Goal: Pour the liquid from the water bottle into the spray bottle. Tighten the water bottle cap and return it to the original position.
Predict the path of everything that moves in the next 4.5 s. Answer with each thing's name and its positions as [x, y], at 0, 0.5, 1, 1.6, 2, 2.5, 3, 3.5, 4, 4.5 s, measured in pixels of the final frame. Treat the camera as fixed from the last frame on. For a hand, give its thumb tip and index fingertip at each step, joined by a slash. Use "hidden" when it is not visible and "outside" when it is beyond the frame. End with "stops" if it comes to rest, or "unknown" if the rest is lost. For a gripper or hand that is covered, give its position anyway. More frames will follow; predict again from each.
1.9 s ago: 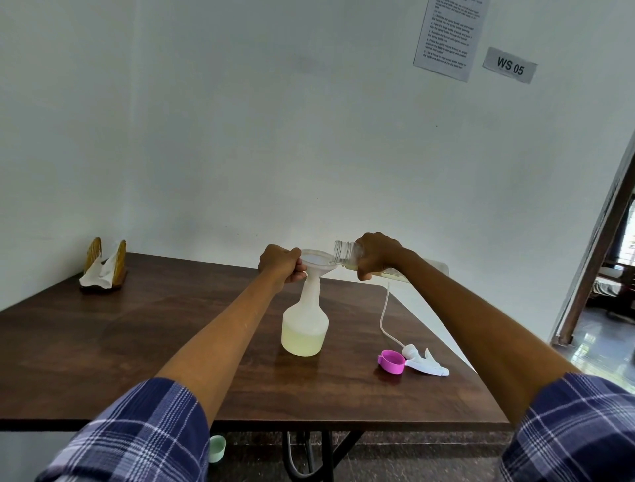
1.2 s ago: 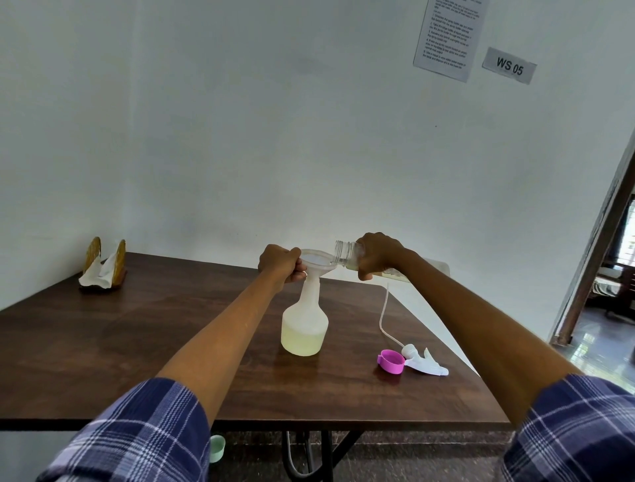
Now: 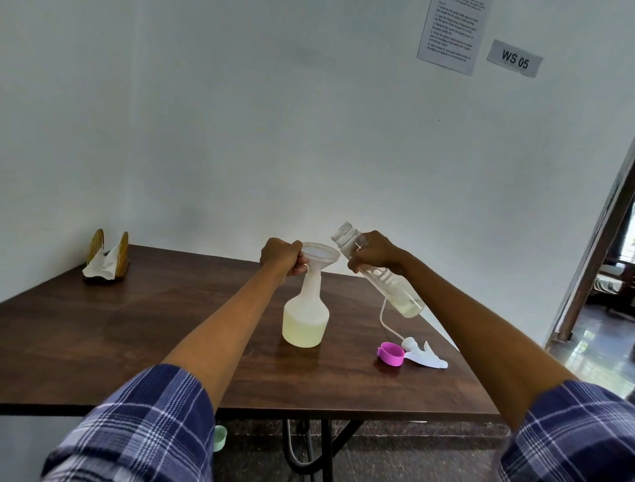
clear water bottle: [378, 271] [369, 283] [329, 313] [251, 312] [237, 297] [234, 293] [234, 287] stops
pink bottle cap: [391, 354] [391, 354] [391, 354] [391, 354] [391, 354] [368, 340] [287, 218] [249, 226] stops
left hand: [295, 249]/[301, 256] [300, 246]/[300, 261] [283, 319]/[279, 320] [261, 339]/[261, 320] [255, 324]/[246, 306] [247, 316]/[242, 306] [247, 312]/[239, 295] [252, 303]/[242, 278] [261, 265]/[252, 252] [261, 267]/[251, 254]
right hand: [354, 271]/[355, 262] [353, 269]/[356, 260] [305, 293]/[310, 286] [253, 316]/[251, 304] [384, 351]/[368, 329] [372, 346]/[361, 328] [271, 230]/[286, 207] [240, 234]/[245, 214] [244, 235]/[236, 221] [227, 227]/[262, 231]

